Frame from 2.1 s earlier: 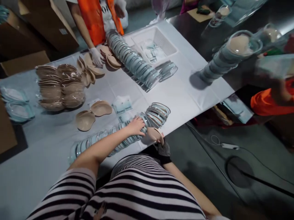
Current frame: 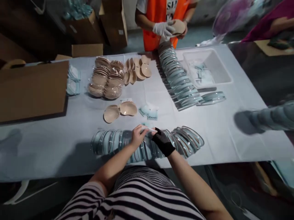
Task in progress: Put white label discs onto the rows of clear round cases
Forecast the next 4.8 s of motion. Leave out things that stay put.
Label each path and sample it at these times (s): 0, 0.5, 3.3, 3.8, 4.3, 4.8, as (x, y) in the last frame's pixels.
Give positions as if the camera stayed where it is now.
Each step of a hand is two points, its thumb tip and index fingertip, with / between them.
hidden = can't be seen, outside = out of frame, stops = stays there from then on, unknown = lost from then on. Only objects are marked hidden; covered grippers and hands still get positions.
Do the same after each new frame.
beige bra pad pair: (120, 111) hidden (159, 152) hidden hidden hidden
small white and blue sachet: (148, 129) (152, 124) hidden hidden hidden hidden
small white and blue sachet: hidden hidden (148, 129) (144, 128) (140, 127) (135, 126)
right hand: (152, 130)/(150, 130) (150, 123)/(151, 122) (159, 157)/(158, 156) (160, 158)/(157, 159) (163, 137)/(165, 131) (139, 129)/(139, 125)

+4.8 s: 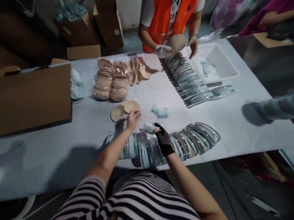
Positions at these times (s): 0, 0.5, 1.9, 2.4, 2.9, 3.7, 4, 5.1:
stack of clear round cases with beige pads: (194, 140) (194, 140) (194, 140) (194, 140) (194, 140) (186, 142) (192, 140) (198, 147)
row of clear round cases with blue inserts: (133, 149) (133, 149) (133, 149) (133, 149) (133, 149) (130, 146) (127, 145) (115, 142)
beige bra pad pair: (125, 110) (150, 115) hidden (166, 158) hidden hidden hidden hidden
left hand: (141, 113)/(140, 114) (144, 115)/(146, 114) (160, 166)/(159, 160) (161, 163)/(160, 156) (160, 162)/(160, 157) (150, 157)/(157, 138) (156, 154)/(162, 136) (204, 125)/(202, 125)
right hand: (154, 130)/(153, 126) (153, 117)/(153, 116) unknown

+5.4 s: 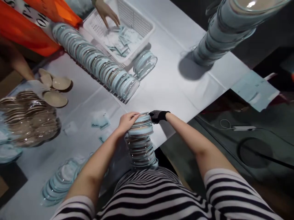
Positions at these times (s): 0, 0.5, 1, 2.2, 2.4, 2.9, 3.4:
stack of clear round cases with beige pads: (142, 141) (139, 140) (137, 145) (135, 145) (136, 148) (131, 144) (129, 141)
left hand: (137, 115)/(139, 114) (138, 115)/(139, 116) (140, 114)/(142, 110) (140, 118)/(140, 110) (141, 118)/(142, 109) (141, 127)/(137, 112) (131, 124)/(129, 110)

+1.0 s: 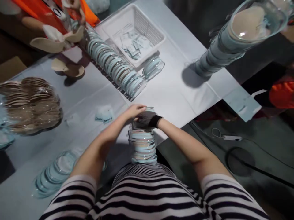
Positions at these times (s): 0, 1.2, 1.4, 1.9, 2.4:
stack of clear round cases with beige pads: (143, 137) (141, 135) (142, 137) (140, 134) (137, 132)
left hand: (145, 112)/(146, 108) (144, 115)/(144, 108) (145, 116)/(146, 108) (144, 124)/(142, 109) (135, 120)/(135, 107)

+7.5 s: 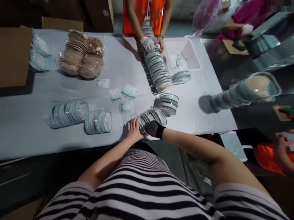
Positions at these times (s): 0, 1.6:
stack of clear round cases with beige pads: (156, 116) (154, 123)
left hand: (146, 134)/(138, 119) (139, 126)/(138, 124)

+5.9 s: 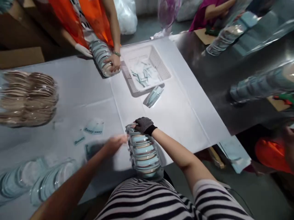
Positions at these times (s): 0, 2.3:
stack of clear round cases with beige pads: (144, 152) (152, 146)
left hand: (129, 140)/(131, 141) (150, 126)/(149, 121)
right hand: (132, 124)/(134, 122) (153, 126)/(152, 128)

